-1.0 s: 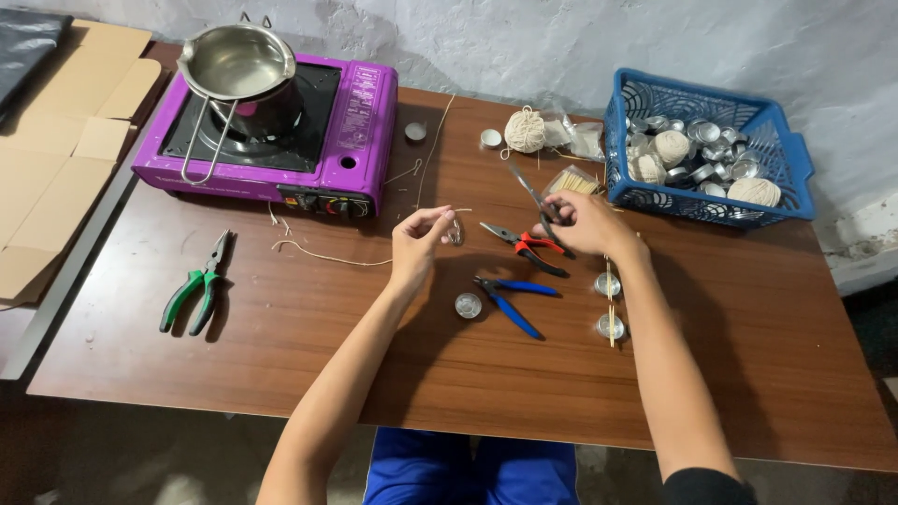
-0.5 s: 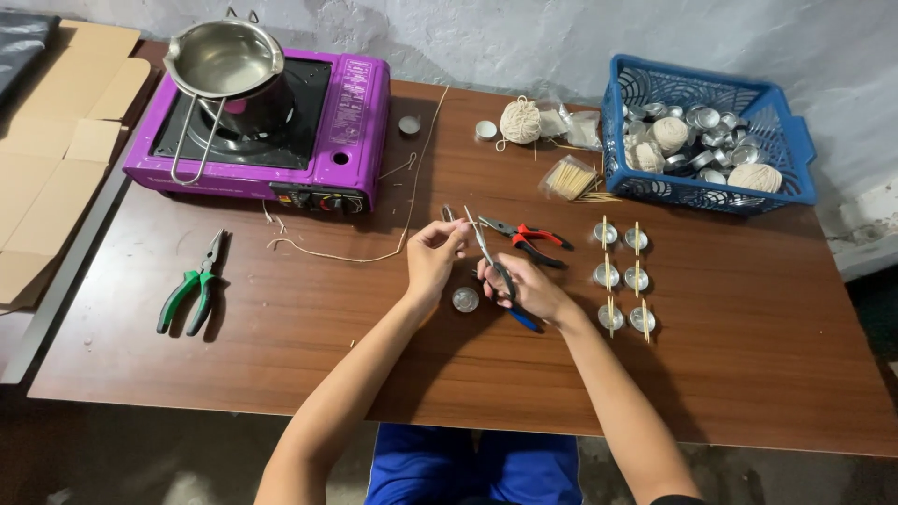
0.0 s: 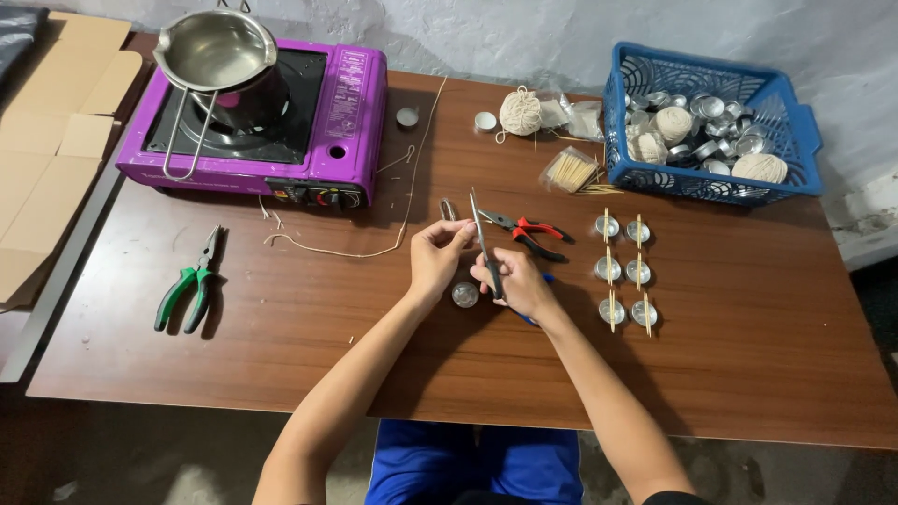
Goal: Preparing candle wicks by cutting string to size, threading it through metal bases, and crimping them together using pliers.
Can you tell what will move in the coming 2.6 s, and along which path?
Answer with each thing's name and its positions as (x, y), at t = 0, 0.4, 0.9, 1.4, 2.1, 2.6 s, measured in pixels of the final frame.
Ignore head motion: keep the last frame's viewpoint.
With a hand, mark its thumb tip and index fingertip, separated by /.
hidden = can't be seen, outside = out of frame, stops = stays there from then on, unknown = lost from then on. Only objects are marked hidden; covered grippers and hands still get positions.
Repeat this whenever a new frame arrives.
black-handled scissors: (485, 254) (491, 256) (496, 261) (537, 198) (529, 193) (529, 193)
short piece of white wick string: (464, 224) (469, 229) (466, 226) (444, 210) hidden hidden
left hand: (478, 224)/(474, 220) (482, 230)/(480, 225) (478, 229)/(478, 224) (452, 212)/(453, 205) (443, 238)/(438, 230) (430, 249)/(439, 235)
right hand: (470, 271)/(475, 271) (477, 272)/(483, 279) (482, 277)/(486, 280) (543, 214)/(537, 195) (467, 266)/(466, 260) (452, 272)/(458, 274)

